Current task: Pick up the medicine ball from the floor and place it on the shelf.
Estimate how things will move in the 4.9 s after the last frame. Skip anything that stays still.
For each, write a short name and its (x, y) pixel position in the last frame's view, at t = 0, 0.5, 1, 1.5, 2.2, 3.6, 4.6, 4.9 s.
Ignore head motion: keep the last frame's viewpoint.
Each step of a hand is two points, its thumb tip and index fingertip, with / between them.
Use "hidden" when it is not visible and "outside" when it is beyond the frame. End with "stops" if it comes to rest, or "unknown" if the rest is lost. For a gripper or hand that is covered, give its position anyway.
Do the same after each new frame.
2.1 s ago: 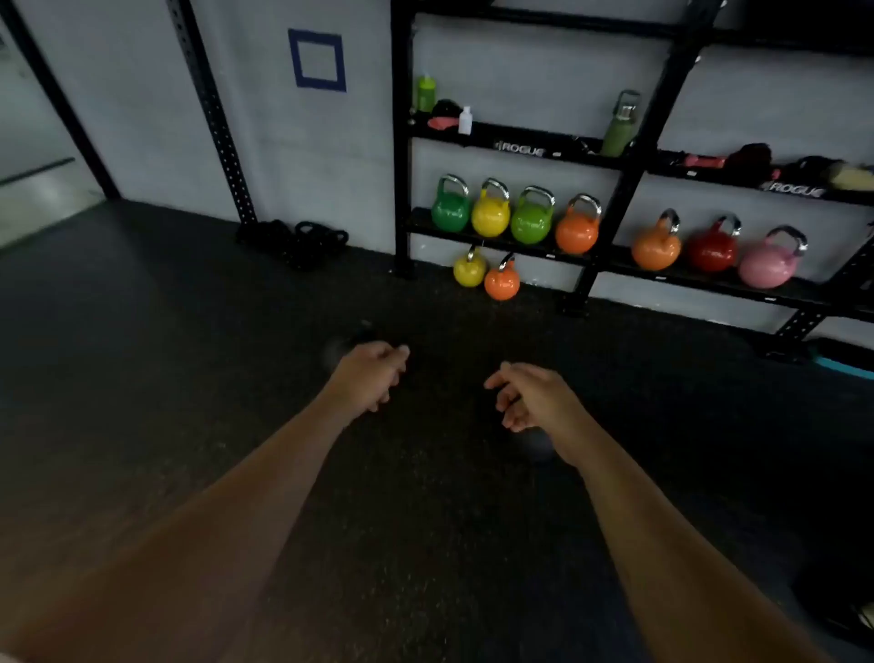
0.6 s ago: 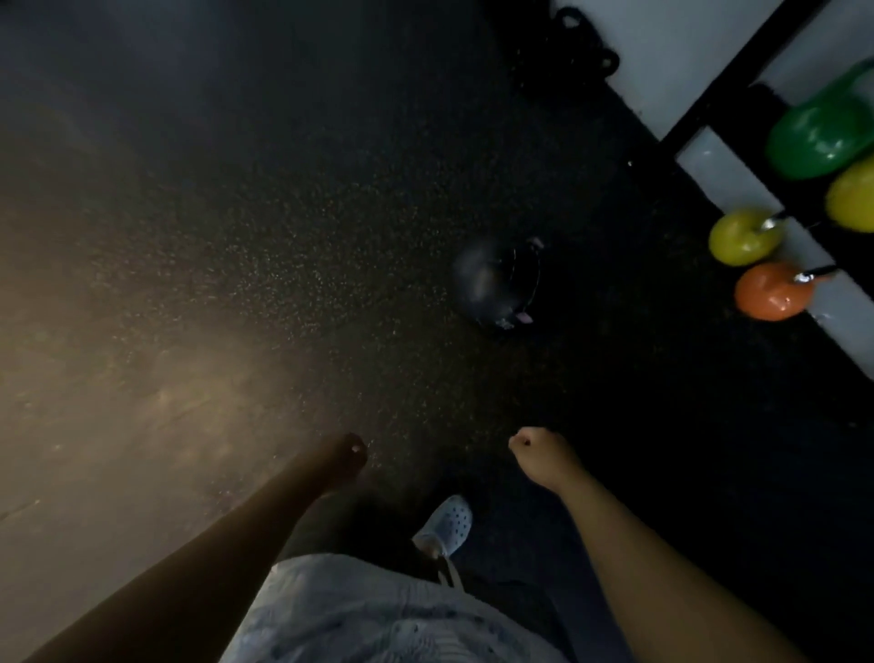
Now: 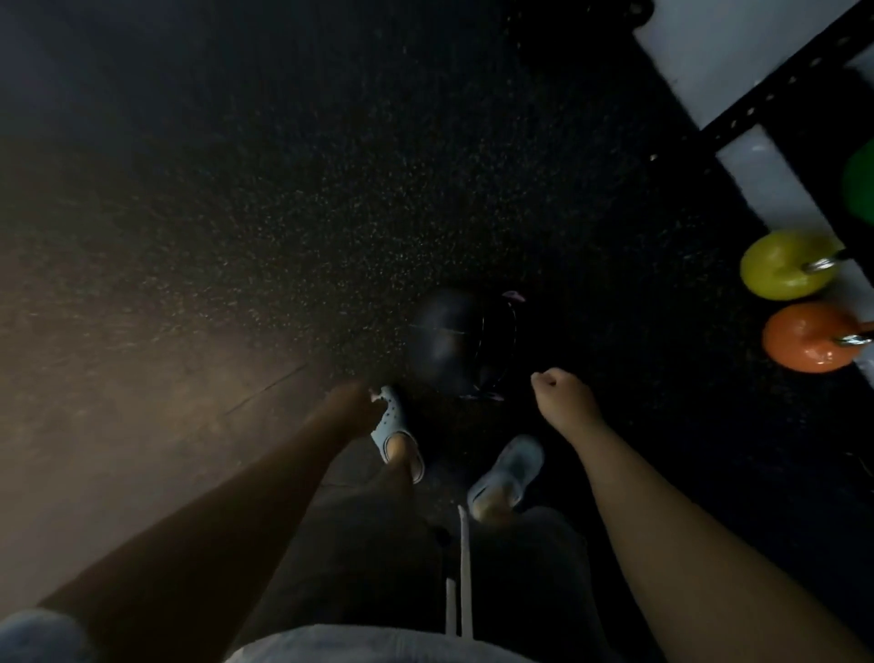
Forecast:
medium black medicine ball with white stitching and tabs: (468, 342) (475, 338) (545, 299) outside hidden hidden hidden hidden
left hand: (384, 398)/(381, 392) (419, 314)/(409, 335) (496, 241)/(482, 265) unknown
right hand: (537, 371)/(535, 392) (529, 326)/(526, 341) (636, 283)/(616, 302) unknown

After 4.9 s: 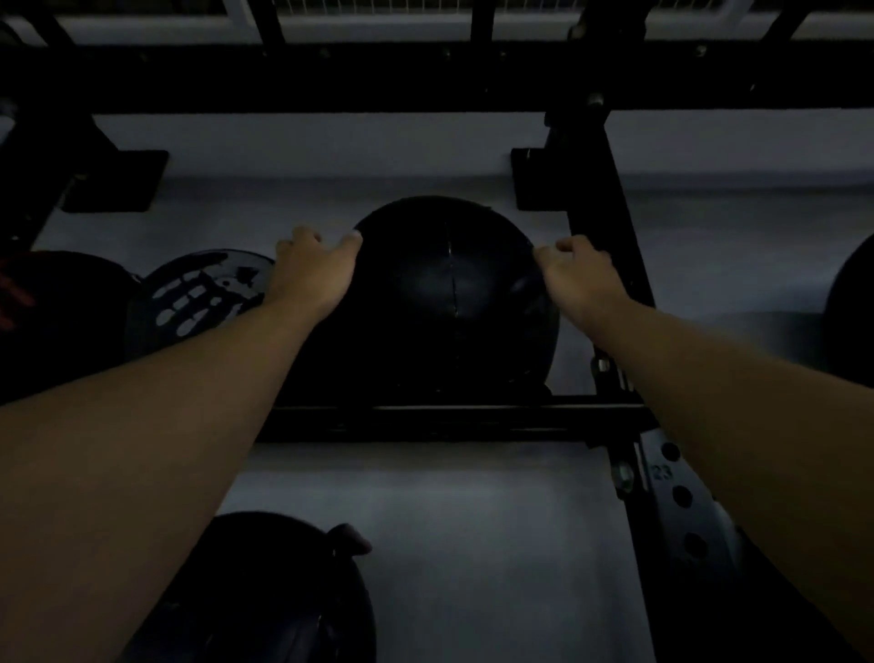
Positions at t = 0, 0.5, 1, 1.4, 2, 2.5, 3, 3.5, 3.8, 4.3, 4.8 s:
large black leather medicine ball: (440, 303) (442, 302) (445, 281) (435, 238) (475, 369) (522, 620) outside outside outside outside outside
left hand: (358, 226)/(323, 237) (405, 225)/(343, 238) (370, 193)/(342, 215) (290, 146)/(269, 172) (218, 248)/(223, 260) (317, 556)/(306, 479) (434, 592)/(389, 533) (434, 587)/(392, 536) (436, 579)/(425, 521) (489, 624)/(469, 539) outside
right hand: (539, 239)/(555, 244) (534, 238)/(531, 266) (555, 217)/(566, 238) (563, 127)/(618, 152) (787, 228)/(777, 261) (756, 561)/(756, 517) (599, 563)/(603, 521) (595, 563)/(601, 514) (593, 572)/(605, 512) (595, 587)/(611, 527) outside

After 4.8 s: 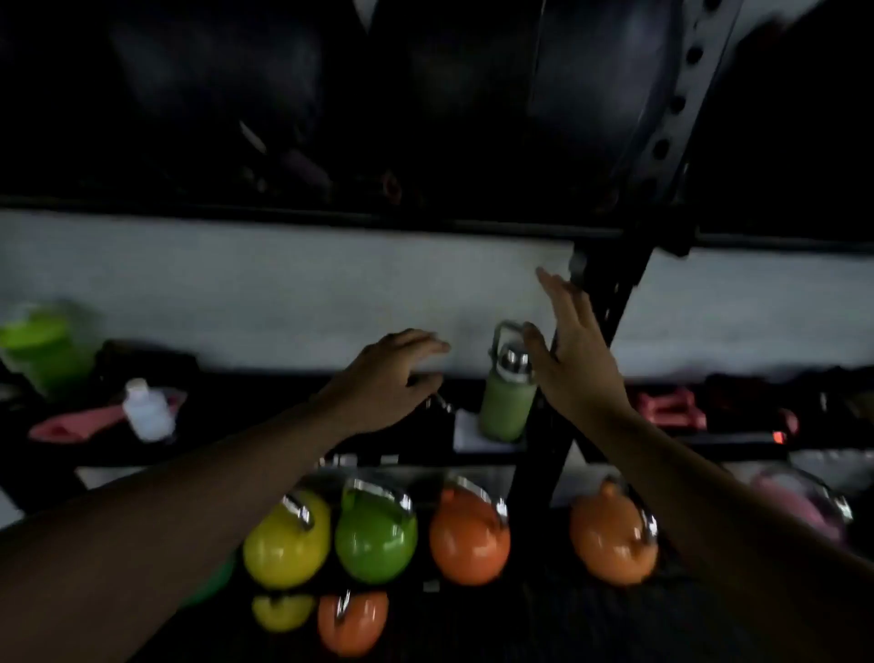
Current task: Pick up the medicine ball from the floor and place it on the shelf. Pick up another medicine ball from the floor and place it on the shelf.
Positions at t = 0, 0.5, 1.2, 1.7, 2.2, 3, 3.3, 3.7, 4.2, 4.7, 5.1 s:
left hand: (440, 373)/(448, 336) outside outside outside outside outside outside outside unknown
right hand: (527, 323)/(541, 269) outside outside unknown

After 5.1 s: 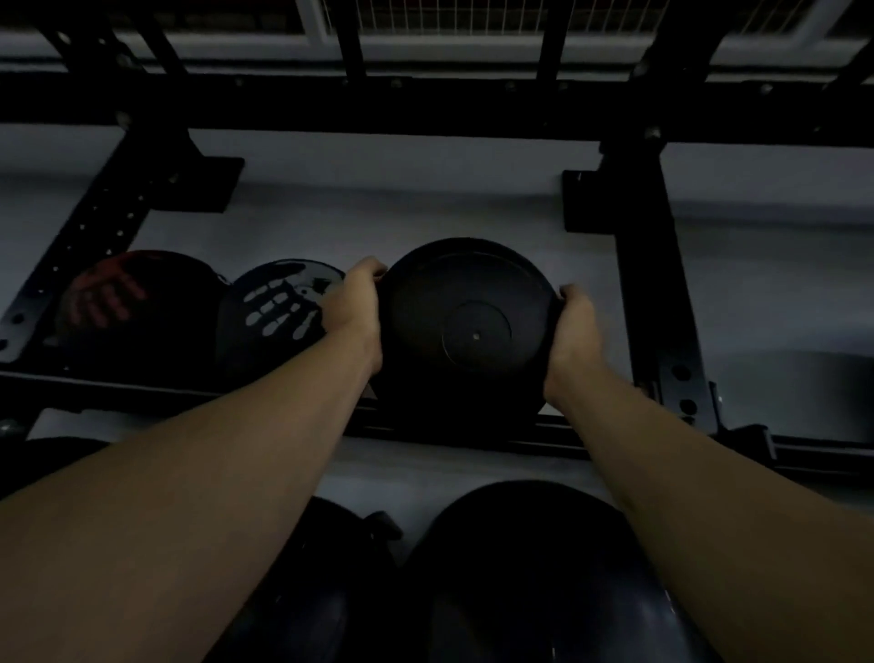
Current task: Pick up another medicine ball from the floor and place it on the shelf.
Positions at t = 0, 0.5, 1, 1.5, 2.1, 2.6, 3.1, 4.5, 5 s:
medium black medicine ball with white stitching and tabs: (314, 595) (314, 595) (314, 595) (314, 595) (314, 595) (314, 595) (314, 595) (314, 595) (282, 628)
large black leather medicine ball: (546, 595) (546, 595) (546, 595) (546, 595) (546, 595) outside outside outside outside
small black rubber slam ball: (467, 335) (456, 331) (452, 339) (453, 367) stops
left hand: (388, 275)/(395, 284) (449, 249)/(455, 256) (455, 271)/(454, 262) (428, 328)/(419, 309) (436, 369)/(410, 328) (504, 590)/(441, 540) outside/(429, 607) (519, 595)/(444, 540) (335, 537)/(308, 492)
right hand: (548, 294)/(518, 298) (522, 249)/(511, 279) (488, 276)/(479, 273) (480, 320)/(493, 314) (483, 362)/(500, 344) (580, 544)/(597, 506) (606, 607)/(647, 553) (616, 580)/(631, 538) (397, 567)/(417, 522)

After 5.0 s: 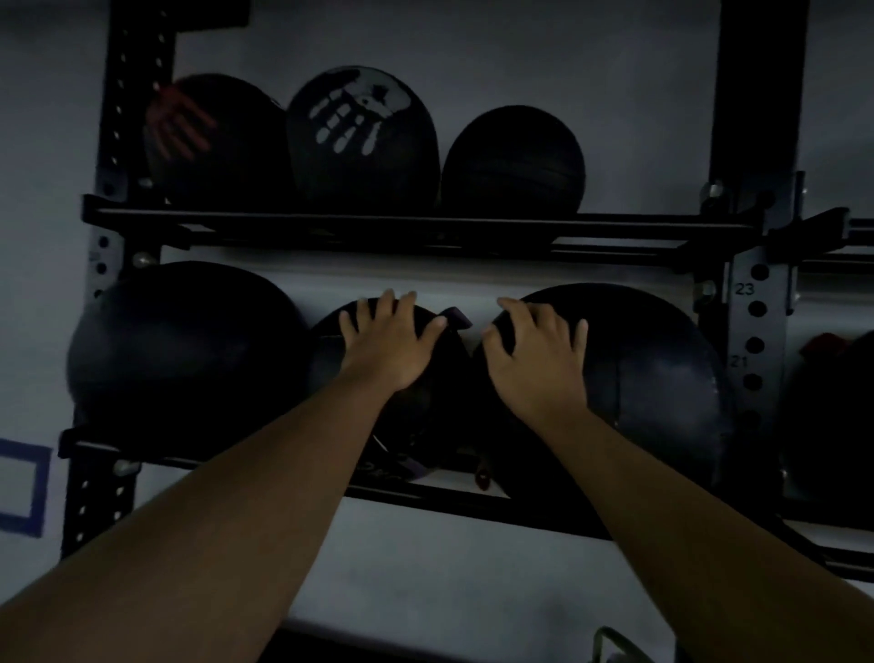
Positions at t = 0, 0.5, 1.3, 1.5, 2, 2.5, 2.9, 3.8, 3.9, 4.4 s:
medium black medicine ball with white stitching and tabs: (392, 390) (377, 391) (388, 390) (405, 401) (398, 396) (415, 401) (415, 402) (433, 361) stops
large black leather medicine ball: (608, 407) (584, 403) stops
left hand: (433, 314)/(403, 288) (344, 318)/(342, 313) (349, 322)/(341, 302) (357, 302)/(342, 311) (361, 333)/(360, 304) (366, 315)/(364, 299) (347, 323)/(356, 302) (112, 315)/(118, 281) stops
right hand: (487, 327)/(497, 302) (357, 333)/(406, 317) (371, 334)/(406, 310) (388, 302)/(403, 296) (394, 334)/(413, 316) (403, 320)/(406, 313) (399, 329)/(414, 313) (148, 300)/(211, 280) stops

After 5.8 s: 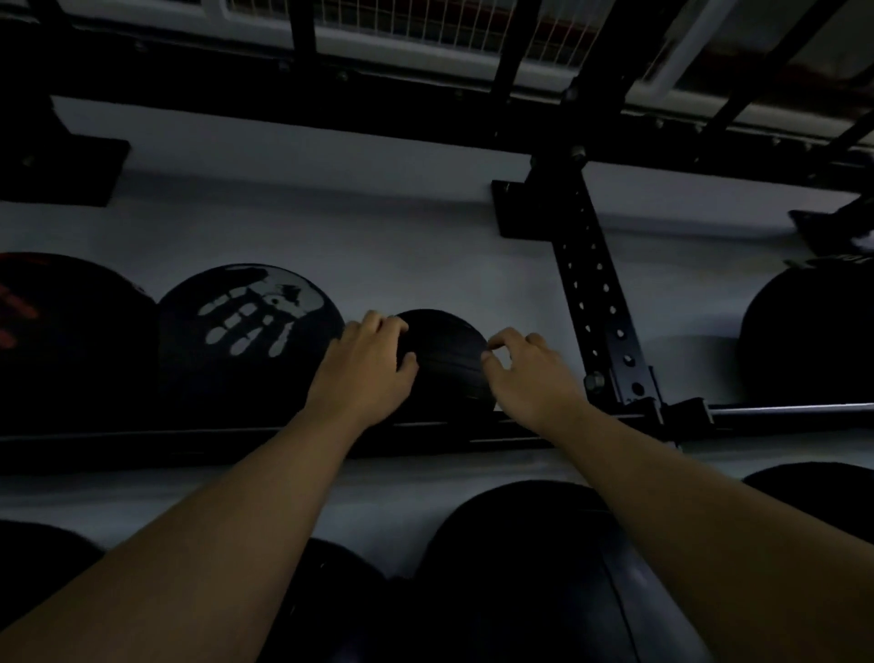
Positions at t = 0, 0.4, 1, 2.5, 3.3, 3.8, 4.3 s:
left hand: (416, 350)/(405, 324) (448, 331)/(445, 303) (427, 333)/(433, 313) (172, 337)/(180, 288) outside outside outside
right hand: (485, 350)/(489, 345) (478, 323)/(485, 326) (458, 316)/(463, 315) (220, 298)/(242, 269) outside outside/(2, 274) (15, 369)/(66, 354)

